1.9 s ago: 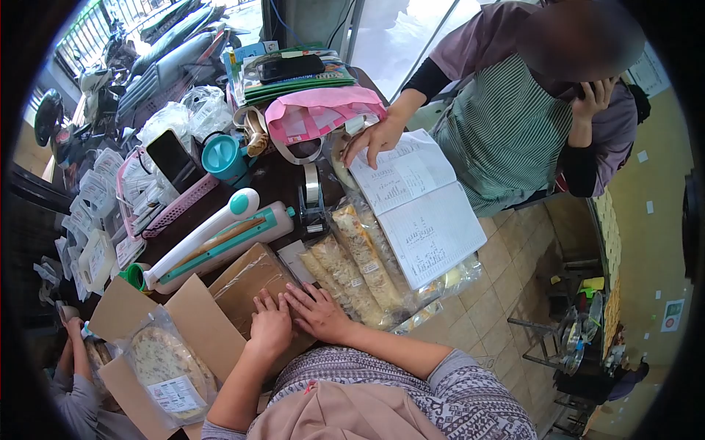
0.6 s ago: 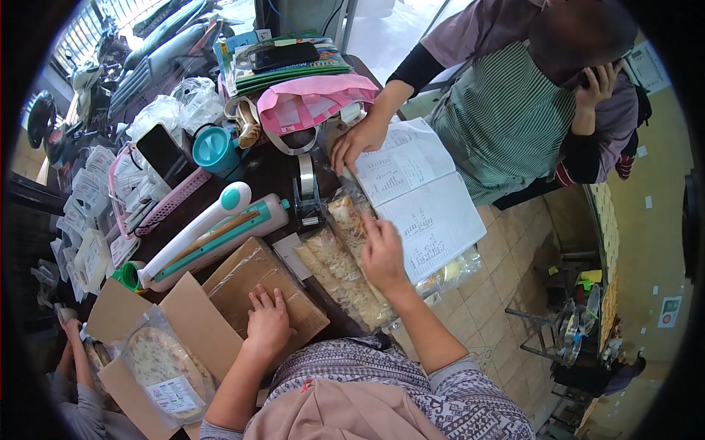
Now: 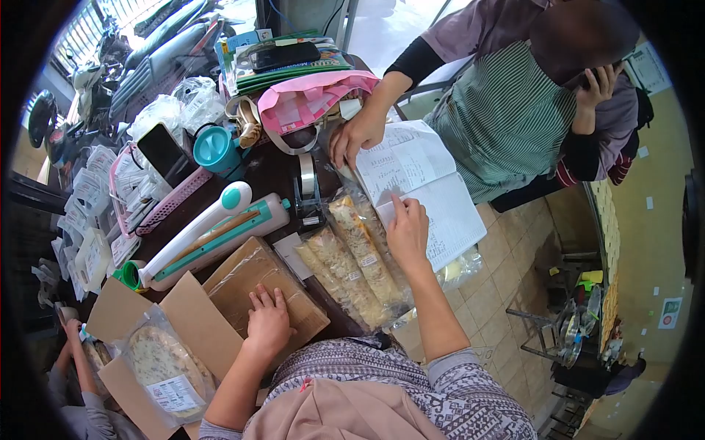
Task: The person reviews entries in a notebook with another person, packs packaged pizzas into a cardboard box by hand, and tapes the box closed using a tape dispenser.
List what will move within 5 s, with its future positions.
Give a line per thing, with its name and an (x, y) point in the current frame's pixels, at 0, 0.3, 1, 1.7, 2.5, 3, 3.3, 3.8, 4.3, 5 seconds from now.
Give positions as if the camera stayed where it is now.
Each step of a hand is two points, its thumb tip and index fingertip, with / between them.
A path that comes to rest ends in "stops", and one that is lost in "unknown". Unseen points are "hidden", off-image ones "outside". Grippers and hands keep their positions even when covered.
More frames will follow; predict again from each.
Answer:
left hand: (292, 334)/(273, 289) (293, 334)/(274, 289) (292, 334)/(273, 288) (292, 332)/(274, 288) (291, 333)/(272, 287) (290, 328)/(270, 282) (250, 346)/(252, 329) unknown
right hand: (396, 219)/(396, 196) (389, 217)/(388, 195) (339, 267)/(334, 245) (377, 249)/(384, 221) (421, 284)/(423, 262) (422, 288)/(426, 273) (351, 340)/(358, 334) unknown

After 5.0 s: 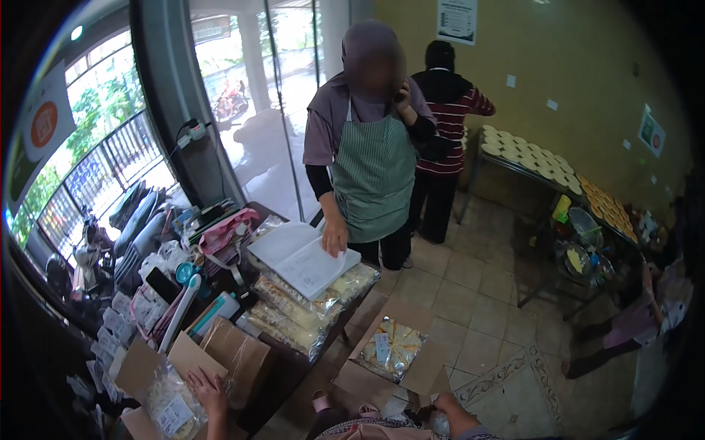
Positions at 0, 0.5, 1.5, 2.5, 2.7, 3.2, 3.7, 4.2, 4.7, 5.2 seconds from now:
left hand: (215, 376)/(196, 369) (226, 386)/(200, 369) (219, 395)/(204, 367) unknown
right hand: (432, 403)/(436, 405) (383, 382)/(388, 382) (337, 326)/(331, 319) (266, 366)/(251, 358) (267, 364)/(251, 358) stops

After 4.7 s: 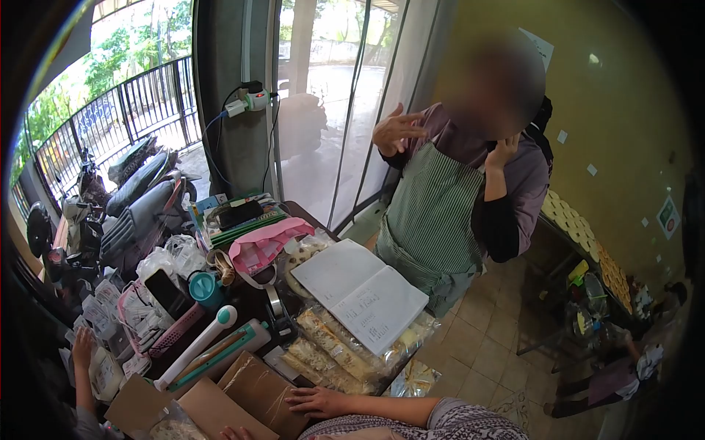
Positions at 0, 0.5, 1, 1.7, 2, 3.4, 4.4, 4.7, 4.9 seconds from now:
white handwritten notebook: (359, 293) (359, 293) (359, 293) (359, 293) (359, 293) (363, 313) stops
right hand: (308, 415)/(290, 408) (308, 413)/(292, 407) (299, 394)/(294, 389) unknown

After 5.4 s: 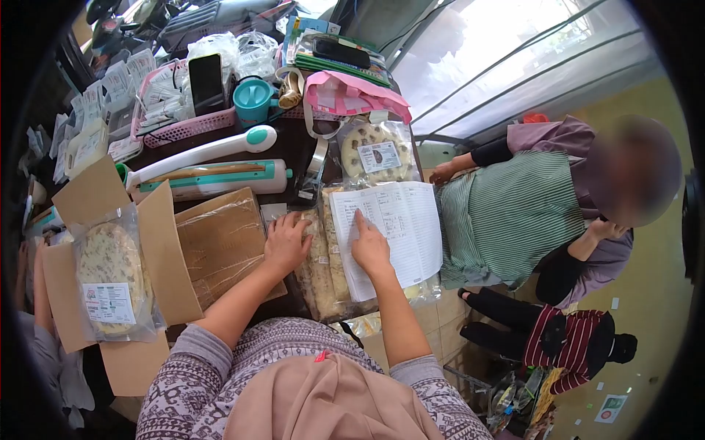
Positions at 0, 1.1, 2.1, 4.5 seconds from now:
right hand: (361, 240)/(360, 211) outside/(587, 436) (364, 251)/(366, 211) (374, 278)/(375, 255)

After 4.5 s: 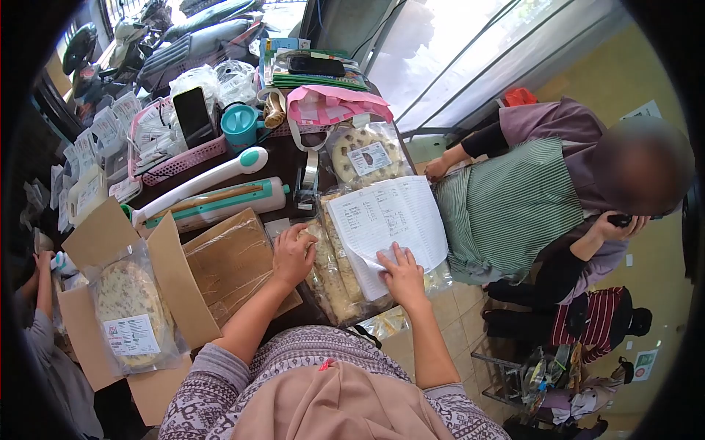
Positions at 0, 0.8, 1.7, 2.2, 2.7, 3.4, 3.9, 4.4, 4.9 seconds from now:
white handwritten notebook: (389, 231) (389, 231) (404, 229) (403, 227) (388, 231) (392, 223) stops

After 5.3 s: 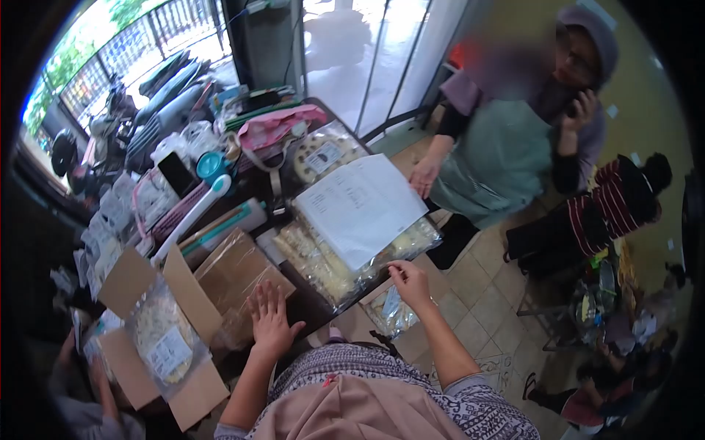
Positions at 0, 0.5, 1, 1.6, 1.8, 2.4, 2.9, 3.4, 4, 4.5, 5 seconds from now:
right hand: (390, 270)/(389, 266) (383, 266)/(382, 260) (342, 299)/(339, 285) (342, 304)/(337, 286) (344, 298)/(339, 279) (342, 261)/(345, 229) (395, 231)/(400, 225) (388, 231)/(394, 227) (395, 226)/(409, 221) (390, 229)/(405, 218) (389, 234)/(397, 221)

